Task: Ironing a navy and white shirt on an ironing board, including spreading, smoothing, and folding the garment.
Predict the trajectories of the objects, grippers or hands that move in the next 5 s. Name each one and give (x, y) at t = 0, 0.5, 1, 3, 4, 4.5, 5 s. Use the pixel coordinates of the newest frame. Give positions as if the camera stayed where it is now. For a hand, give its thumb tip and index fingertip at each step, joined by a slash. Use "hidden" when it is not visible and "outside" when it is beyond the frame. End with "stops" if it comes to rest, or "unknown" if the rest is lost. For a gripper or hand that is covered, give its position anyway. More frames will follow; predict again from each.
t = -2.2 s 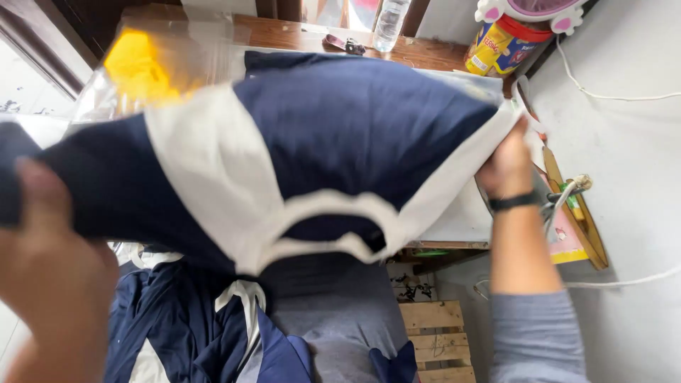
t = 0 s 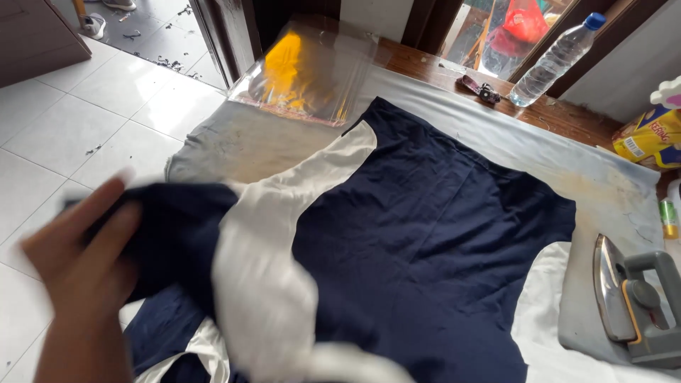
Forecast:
navy and white shirt: (410, 255) (434, 212) (457, 172) (431, 203) stops
grey electric iron: (636, 303) (636, 303) (636, 303) (636, 303) (472, 171) (438, 182) (449, 114)
stack of clear plastic bags: (303, 74) (303, 74) (303, 74) (311, 88) (304, 83) stops

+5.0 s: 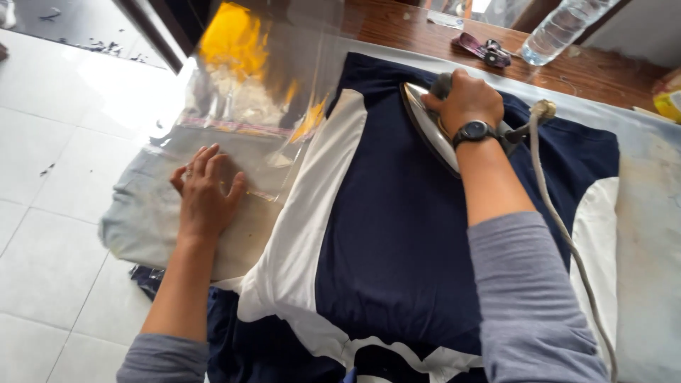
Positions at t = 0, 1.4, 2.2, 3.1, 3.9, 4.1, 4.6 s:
navy and white shirt: (426, 218) (426, 218) (426, 218) (426, 218) (434, 240) (495, 251) outside
grey electric iron: (452, 126) (606, 171) (547, 261) (481, 228) outside stops
left hand: (239, 176)/(226, 159) (396, 184)/(383, 148) (327, 205)/(320, 175) (294, 207)/(308, 179) (312, 195)/(307, 192) (423, 305)/(418, 296) outside
right hand: (420, 96)/(454, 93) (589, 137)/(633, 144) (518, 245)/(553, 235) (453, 211)/(485, 201) (559, 271)/(608, 248) (469, 328)/(494, 298) outside/(508, 373)

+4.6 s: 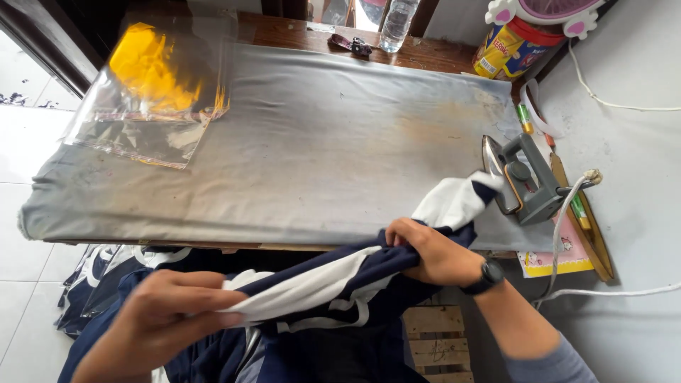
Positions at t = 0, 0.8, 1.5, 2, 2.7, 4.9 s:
navy and white shirt: (346, 277) (334, 302) (371, 127) (389, 39) (360, 210) (371, 83)
left hand: (236, 322)/(251, 309) (299, 328)/(308, 306) unknown
right hand: (399, 267)/(389, 244) (373, 313)/(361, 285) unknown

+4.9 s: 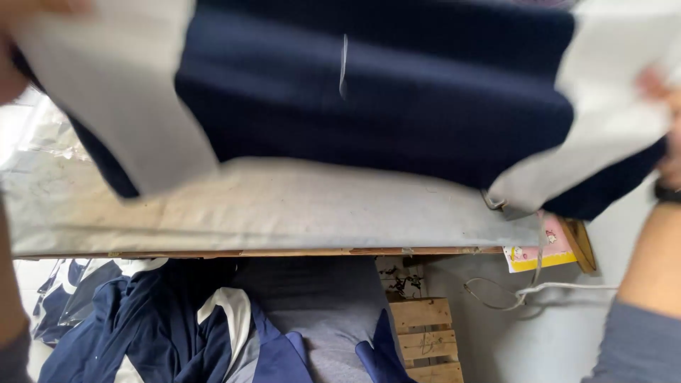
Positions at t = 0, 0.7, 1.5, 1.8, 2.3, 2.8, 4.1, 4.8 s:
navy and white shirt: (362, 90) (337, 203) (326, 178) (328, 184) (319, 184) (324, 179) (324, 180) (316, 177)
grey electric iron: (516, 207) (516, 207) (508, 172) (476, 144) (390, 103) (368, 179) (428, 119) (419, 178)
left hand: (100, 47)/(29, 25) (182, 317)/(185, 262) (199, 189)/(186, 175) (210, 164)/(194, 163) (187, 150)/(188, 156) (185, 150)/(188, 158) (184, 145)/(189, 158) (182, 143)/(187, 157)
right hand: (606, 105)/(644, 62) (474, 300)/(466, 292) (511, 147)/(534, 149) (473, 141)/(497, 140) (375, 104)/(404, 97) (360, 190)/(390, 174) (423, 98)/(454, 102) (419, 171)/(451, 177)

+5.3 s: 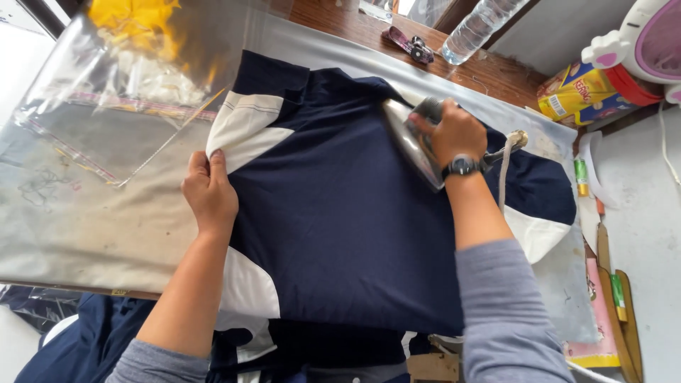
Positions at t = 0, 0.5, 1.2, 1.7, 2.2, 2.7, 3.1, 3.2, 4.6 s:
navy and white shirt: (367, 213) (363, 204) (365, 215) (368, 216) (380, 226) (385, 231) stops
grey electric iron: (426, 140) (350, 216) (366, 161) (342, 223) (321, 227) (322, 219) (287, 231) (284, 232) (486, 313)
left hand: (211, 156)/(218, 169) (215, 154)/(223, 167) (218, 153)/(225, 166) (219, 152)/(225, 166) (223, 150)/(227, 158) (223, 233)/(202, 212) (203, 243)/(188, 228) (202, 242)/(188, 228) (320, 213)/(296, 174)
right hand: (406, 125)/(444, 121) (334, 221)/(361, 193) (342, 155)/(381, 139) (326, 224)/(359, 200) (297, 218)/(335, 199) (288, 207)/(325, 194) (254, 224)/(288, 207) (252, 232)/(285, 210) (472, 296)/(500, 293)

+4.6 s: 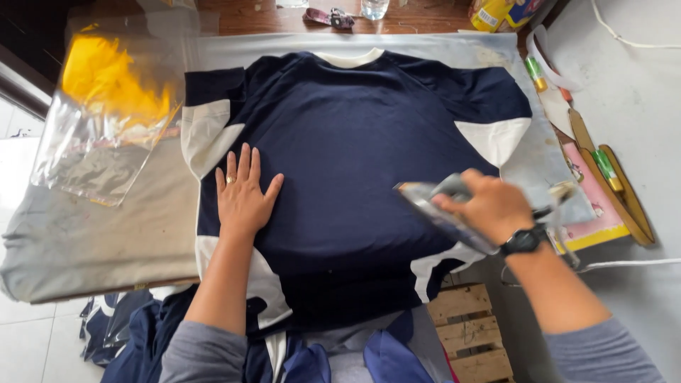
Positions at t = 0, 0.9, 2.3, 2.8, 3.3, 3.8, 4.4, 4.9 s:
grey electric iron: (455, 213) (420, 118) (340, 106) (323, 118) (318, 88) (407, 95) (442, 140) (471, 207)
left hand: (282, 177)/(256, 154) (279, 176)/(253, 153) (258, 176)/(228, 157) stops
right hand: (435, 201)/(465, 192) (405, 91)/(436, 90) (315, 102)/(343, 81) (297, 115)/(324, 95) (293, 74)/(322, 62) (390, 66)/(424, 67) (428, 113)/(459, 116) (453, 184)/(488, 187)

